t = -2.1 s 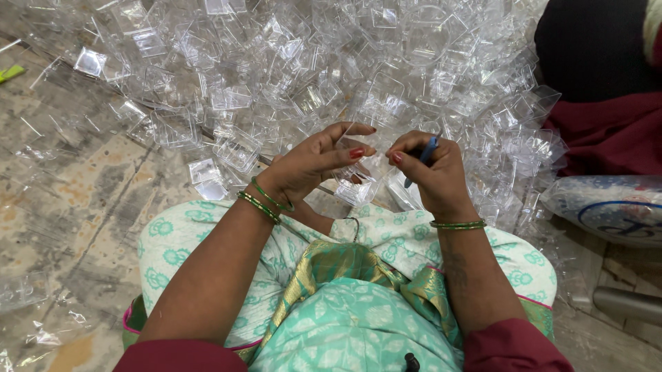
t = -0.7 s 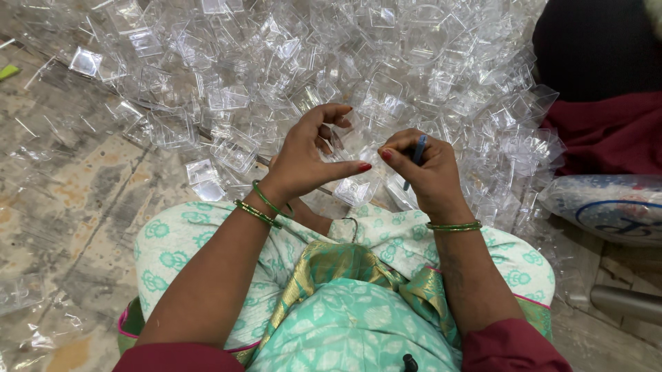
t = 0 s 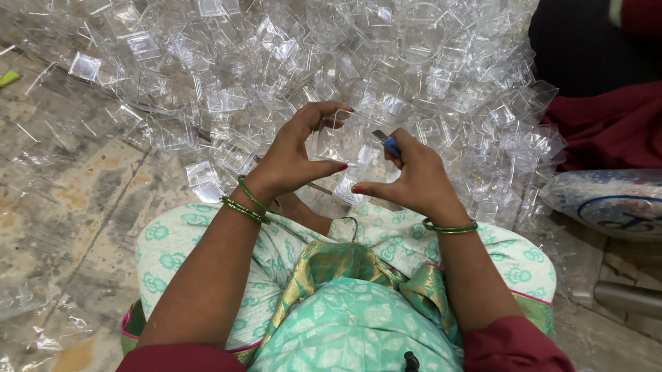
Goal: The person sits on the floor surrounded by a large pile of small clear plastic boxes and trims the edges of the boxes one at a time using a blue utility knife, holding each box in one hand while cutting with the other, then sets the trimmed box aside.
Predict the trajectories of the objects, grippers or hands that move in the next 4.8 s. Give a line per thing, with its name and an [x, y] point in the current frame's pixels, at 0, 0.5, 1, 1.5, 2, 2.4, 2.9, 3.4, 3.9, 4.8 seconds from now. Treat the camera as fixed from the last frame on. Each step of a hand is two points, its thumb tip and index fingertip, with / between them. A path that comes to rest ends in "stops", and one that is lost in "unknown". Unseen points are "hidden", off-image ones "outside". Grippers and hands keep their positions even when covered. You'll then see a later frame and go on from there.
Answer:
blue utility knife: [395, 151] [397, 169] [406, 156] [397, 169] [392, 148] [393, 159] [395, 166] [444, 139] [383, 202] [423, 166]
small clear plastic box: [341, 137] [341, 136] [349, 151] [342, 146] [353, 136] [357, 138] [346, 138] [392, 142] hidden hidden
left hand: [345, 169]/[347, 109] [342, 166]/[349, 110] [328, 164]/[361, 127] [330, 165]/[355, 122] [350, 170]/[348, 109] [355, 173]/[354, 117] [361, 172]/[346, 110] [317, 151]/[302, 132] [305, 155]/[319, 138] [361, 132]/[352, 98]
right hand: [358, 188]/[393, 157] [352, 170]/[382, 170] [347, 178]/[390, 155] [350, 172]/[378, 166] [361, 169]/[390, 162] [366, 162]/[389, 172] [371, 164]/[372, 155] [422, 137]/[417, 138] [355, 196]/[358, 188] [409, 142]/[394, 138]

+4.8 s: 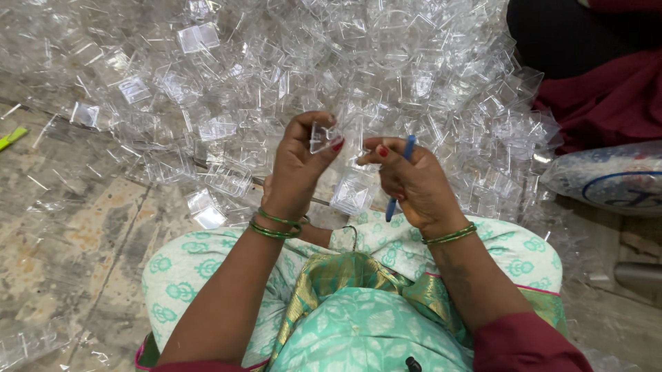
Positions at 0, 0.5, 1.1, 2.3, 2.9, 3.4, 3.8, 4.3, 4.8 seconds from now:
blue utility knife: [402, 170] [402, 160] [405, 167] [385, 159] [381, 171] [386, 159] [378, 173] [382, 159] [368, 178]
small clear plastic box: [335, 138] [353, 154] [348, 148] [329, 166] [330, 161] [335, 161] [331, 152] [333, 142] [340, 139]
left hand: [338, 146]/[325, 115] [369, 175]/[354, 121] [345, 169]/[347, 133] [329, 196]/[336, 135] [326, 191]/[321, 135] [340, 193]/[334, 126] [340, 184]/[327, 121] [346, 168]/[327, 121] [349, 154]/[329, 132]
right hand: [385, 149]/[372, 147] [374, 159]/[365, 159] [370, 170]/[368, 165] [344, 203]/[385, 167] [354, 176]/[379, 176] [349, 199]/[387, 169] [349, 184]/[378, 181] [348, 182]/[385, 173] [346, 176]/[363, 189]

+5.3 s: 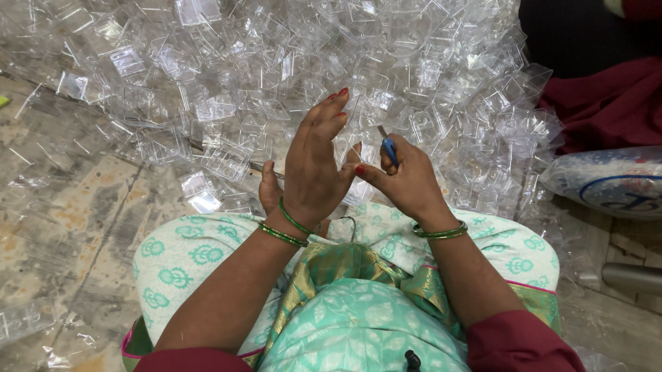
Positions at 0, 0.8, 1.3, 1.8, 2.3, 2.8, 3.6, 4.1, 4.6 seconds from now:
blue utility knife: [391, 150] [391, 149] [377, 163] [376, 161] [382, 156] [376, 165] [403, 143] [408, 155] [425, 153]
small clear plastic box: [354, 126] [348, 125] [352, 127] [351, 126] [359, 134] [361, 138] [340, 126] [351, 144] [365, 154]
left hand: [358, 147]/[344, 118] [352, 154]/[334, 93] [357, 150]/[342, 114] [347, 149]/[344, 117] [351, 149]/[363, 121] [353, 151]/[368, 124] [348, 152]/[330, 99] [361, 171]/[348, 122] [346, 155]/[351, 134]
right hand: [354, 170]/[391, 169] [355, 170]/[390, 163] [352, 162]/[375, 172] [350, 162]/[376, 173] [350, 171]/[385, 170] [351, 171]/[380, 177] [366, 150]/[385, 153] [375, 158]/[372, 151] [390, 154]/[390, 151]

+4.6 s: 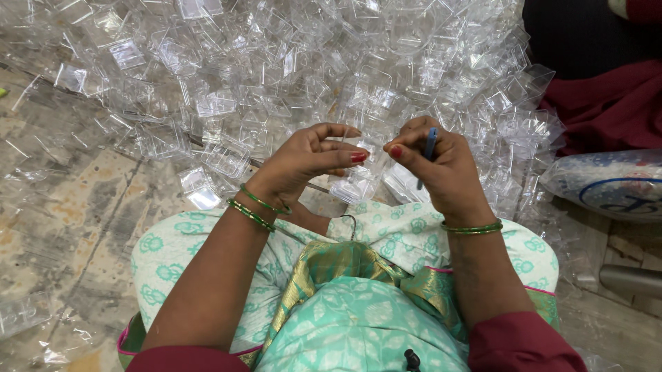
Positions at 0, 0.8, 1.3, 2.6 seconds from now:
blue utility knife: [428, 153] [396, 174] [404, 165] [444, 171]
left hand: [349, 153]/[353, 132] [282, 116]/[265, 97] [307, 120]/[288, 101] [314, 91]/[318, 96]
right hand: [393, 153]/[393, 150] [378, 188]/[382, 180] [379, 176]/[384, 168] [451, 140]/[435, 135]

